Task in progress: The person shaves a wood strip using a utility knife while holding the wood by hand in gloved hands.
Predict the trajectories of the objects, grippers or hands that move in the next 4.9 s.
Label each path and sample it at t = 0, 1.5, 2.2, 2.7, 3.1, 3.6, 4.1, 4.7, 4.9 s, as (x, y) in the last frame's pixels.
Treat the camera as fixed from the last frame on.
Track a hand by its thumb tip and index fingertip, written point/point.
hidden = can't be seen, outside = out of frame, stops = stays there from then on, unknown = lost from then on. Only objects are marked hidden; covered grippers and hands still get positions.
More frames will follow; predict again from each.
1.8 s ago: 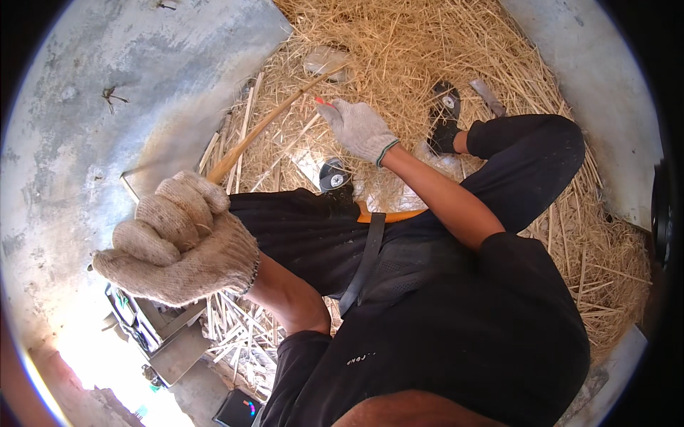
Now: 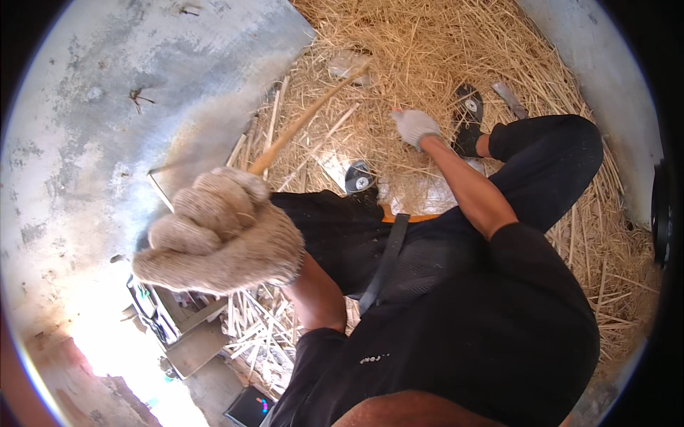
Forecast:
long wood strip: (294, 129) (275, 142) (269, 139) (277, 142) (271, 152) (264, 142) (264, 160) (241, 180) (243, 172)
red utility knife: (398, 111) (294, 152) (319, 97) (386, 103) (307, 130) (416, 121) (287, 151) (381, 102) (292, 120)
left hand: (136, 260)/(219, 262) (131, 261)/(194, 240) (129, 251)/(193, 241) (139, 264)/(199, 248) (143, 275)/(190, 225) (169, 240)/(166, 208) (145, 301)/(205, 245) (139, 276)/(183, 227) (139, 262)/(180, 215)
right hand: (377, 108)/(386, 114) (296, 165)/(313, 163) (322, 111)/(324, 113) (375, 103)/(382, 106) (306, 145)/(316, 141) (376, 107)/(378, 99) (290, 166)/(309, 164) (370, 109)/(373, 106) (301, 135)/(306, 127)

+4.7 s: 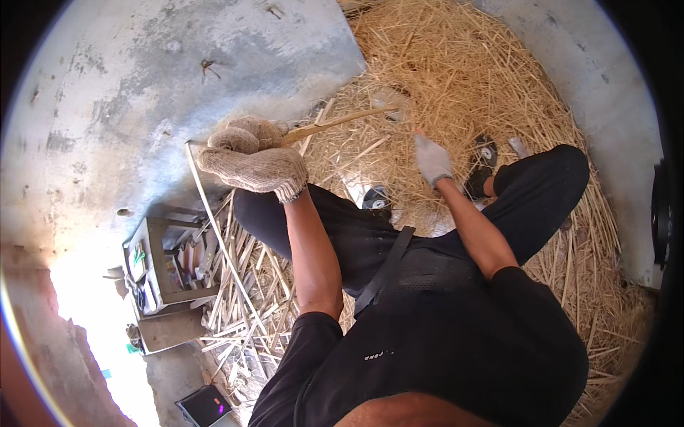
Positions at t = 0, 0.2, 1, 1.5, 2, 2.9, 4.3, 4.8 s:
long wood strip: (316, 128) (319, 124) (338, 121) (339, 113) (341, 116) (347, 113) (343, 114) (358, 111)
red utility knife: (417, 132) (351, 117) (356, 142) (392, 113) (346, 145) (405, 147) (374, 126) (375, 129)
left hand: (198, 167)/(252, 151) (203, 158)/(254, 140) (207, 189)/(270, 164) (221, 190)/(284, 156) (221, 202)/(283, 165) (217, 187)/(287, 162) (198, 171)/(279, 156) (226, 135)/(301, 162)
right hand: (407, 135)/(409, 136) (356, 127)/(357, 128) (356, 148)/(362, 155) (393, 131)/(395, 134) (347, 155)/(357, 160) (393, 145)/(404, 156) (377, 136)/(382, 143) (377, 137)/(382, 148)

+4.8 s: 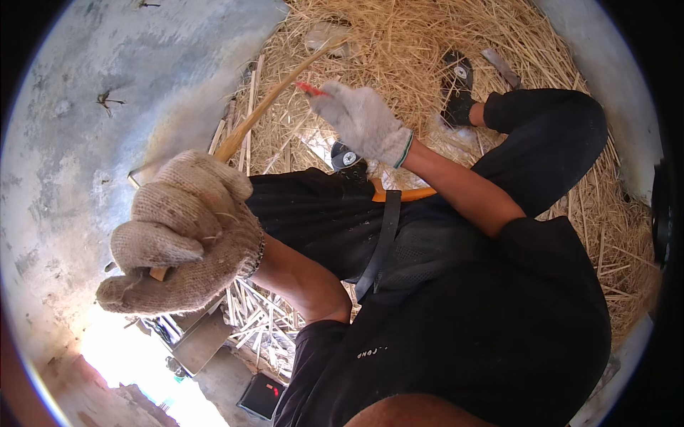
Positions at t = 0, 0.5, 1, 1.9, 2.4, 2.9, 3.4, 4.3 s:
long wood strip: (254, 115) (249, 114) (249, 114) (206, 134) (249, 118) (224, 159) (222, 154) (246, 138)
red utility knife: (309, 90) (312, 82) (320, 65) (340, 75) (332, 97) (313, 129) (332, 100) (344, 86)
left hand: (102, 297)/(201, 263) (97, 308)/(204, 254) (117, 255)/(186, 258) (106, 300)/(142, 240) (126, 274)/(177, 234) (131, 326)/(212, 283) (150, 320)/(190, 252) (132, 330)/(228, 287)
right hand: (314, 103)/(327, 108) (317, 99)/(325, 99) (327, 84)/(335, 92) (347, 90)/(343, 74) (358, 131)/(347, 97) (331, 150)/(329, 131) (346, 119)/(359, 112) (340, 110)/(354, 112)

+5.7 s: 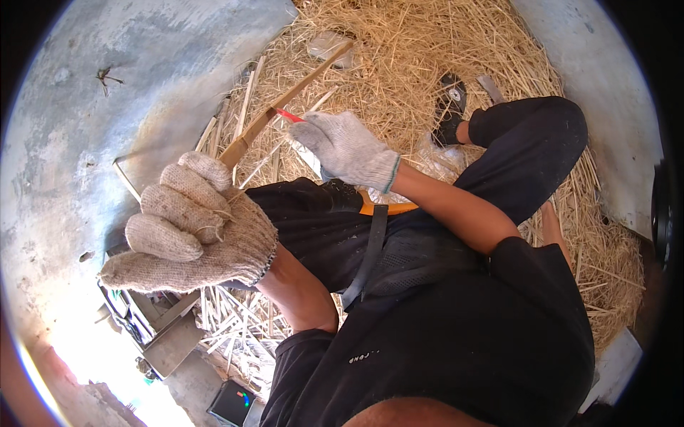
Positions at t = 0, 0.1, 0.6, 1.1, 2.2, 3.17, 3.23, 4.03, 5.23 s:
long wood strip: (265, 116) (252, 127) (271, 112) (271, 112) (267, 102) (272, 85) (268, 85) (313, 89) (340, 103)
red utility knife: (290, 116) (289, 93) (295, 110) (304, 96) (372, 81) (317, 109) (321, 102) (327, 102) (398, 49)
left hand: (112, 288)/(197, 259) (113, 288)/(194, 260) (106, 274)/(195, 258) (102, 259)/(185, 250) (107, 259)/(219, 259) (102, 252)/(225, 249) (101, 244)/(223, 249) (110, 252)/(252, 266) (167, 325)/(268, 271)
right hand: (293, 131)/(298, 129) (302, 110)/(309, 108) (300, 117)/(308, 115) (310, 110)/(312, 112) (361, 88)/(370, 97) (325, 112)/(330, 129) (322, 118)/(331, 131) (327, 114)/(337, 116) (385, 58)/(388, 72)

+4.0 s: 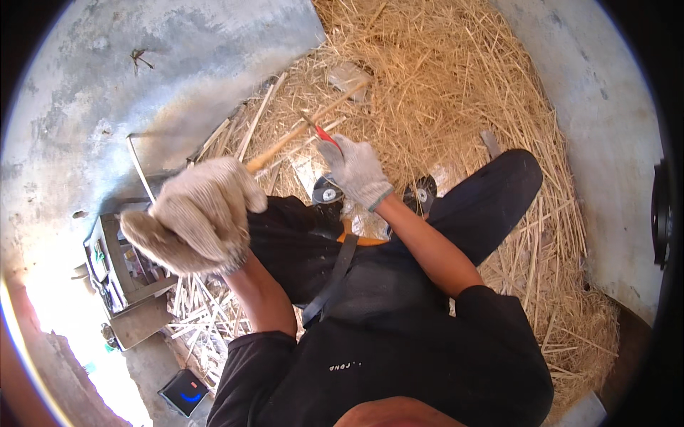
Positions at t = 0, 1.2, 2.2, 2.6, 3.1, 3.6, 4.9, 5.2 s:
long wood strip: (286, 139) (316, 148) (283, 175) (284, 181) (276, 166) (282, 162) (280, 167) (270, 172)
red utility knife: (324, 135) (397, 97) (314, 166) (346, 126) (352, 126) (324, 156) (360, 115) (334, 160)
left hand: (122, 222)/(217, 258) (146, 286)/(230, 266) (148, 276)/(220, 265) (152, 272)/(230, 263) (151, 273)/(225, 274) (157, 282)/(233, 276) (177, 295)/(262, 285) (167, 286)/(248, 282)
right hand: (320, 146)/(331, 149) (381, 105)/(385, 116) (309, 180)/(317, 177) (341, 138)/(346, 143) (345, 135)/(354, 143) (326, 161)/(338, 169) (352, 129)/(362, 131) (341, 180)/(339, 169)

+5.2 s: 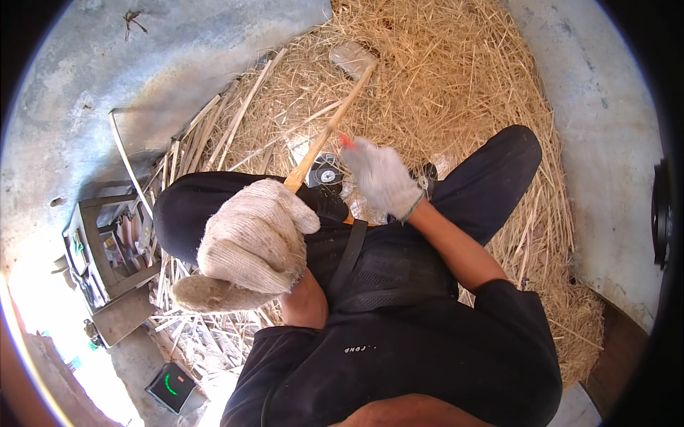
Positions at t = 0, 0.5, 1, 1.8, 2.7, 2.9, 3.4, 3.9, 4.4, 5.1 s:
long wood strip: (317, 146) (307, 156) (305, 127) (310, 124) (292, 111) (295, 111) (285, 115) (297, 104) stops
red utility knife: (346, 142) (336, 143) (329, 99) (350, 94) (344, 119) (363, 98) (347, 104) (333, 138) (366, 113) (329, 136)
left hand: (175, 302)/(284, 286) (151, 282)/(263, 279) (105, 167)/(196, 168) (134, 237)/(240, 265) (115, 215)/(221, 245) (117, 216)/(220, 246) (114, 216)/(208, 246) (113, 232)/(207, 232) (111, 230)/(197, 200) (113, 208)/(188, 204)
right hand: (354, 164)/(350, 152) (348, 178)/(337, 158) (339, 135)/(338, 136) (349, 109)/(360, 133) (347, 132)/(348, 132) (361, 115)/(368, 110) (349, 115)/(357, 129) (331, 153)/(333, 144) (359, 121)/(360, 117) (329, 155)/(336, 143)

